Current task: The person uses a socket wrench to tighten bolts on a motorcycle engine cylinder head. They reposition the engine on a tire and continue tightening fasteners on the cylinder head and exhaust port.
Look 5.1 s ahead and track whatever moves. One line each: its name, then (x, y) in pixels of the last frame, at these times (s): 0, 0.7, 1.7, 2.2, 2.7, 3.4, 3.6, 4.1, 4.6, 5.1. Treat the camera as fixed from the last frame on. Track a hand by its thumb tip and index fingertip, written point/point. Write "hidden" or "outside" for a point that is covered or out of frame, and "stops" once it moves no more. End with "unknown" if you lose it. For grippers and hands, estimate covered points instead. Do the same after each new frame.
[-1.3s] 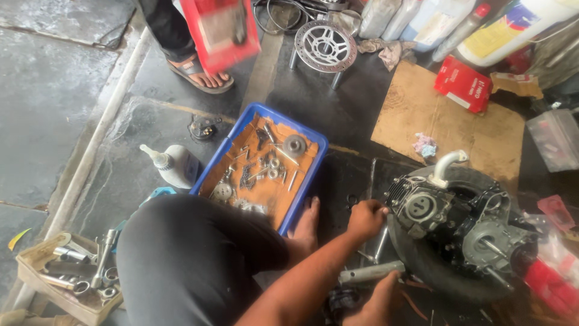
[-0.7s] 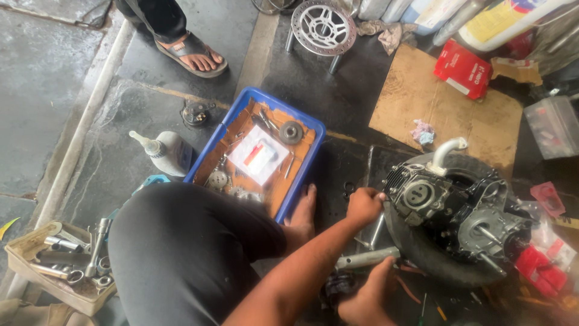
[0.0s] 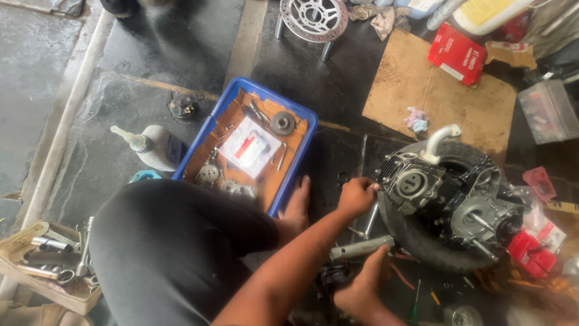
silver socket wrench: hidden (572, 307) (566, 302) (561, 302) (557, 302) (557, 306) (557, 310) (532, 313) (546, 316) (549, 314)
right hand: (379, 270)/(372, 277) outside outside outside outside outside outside outside outside outside

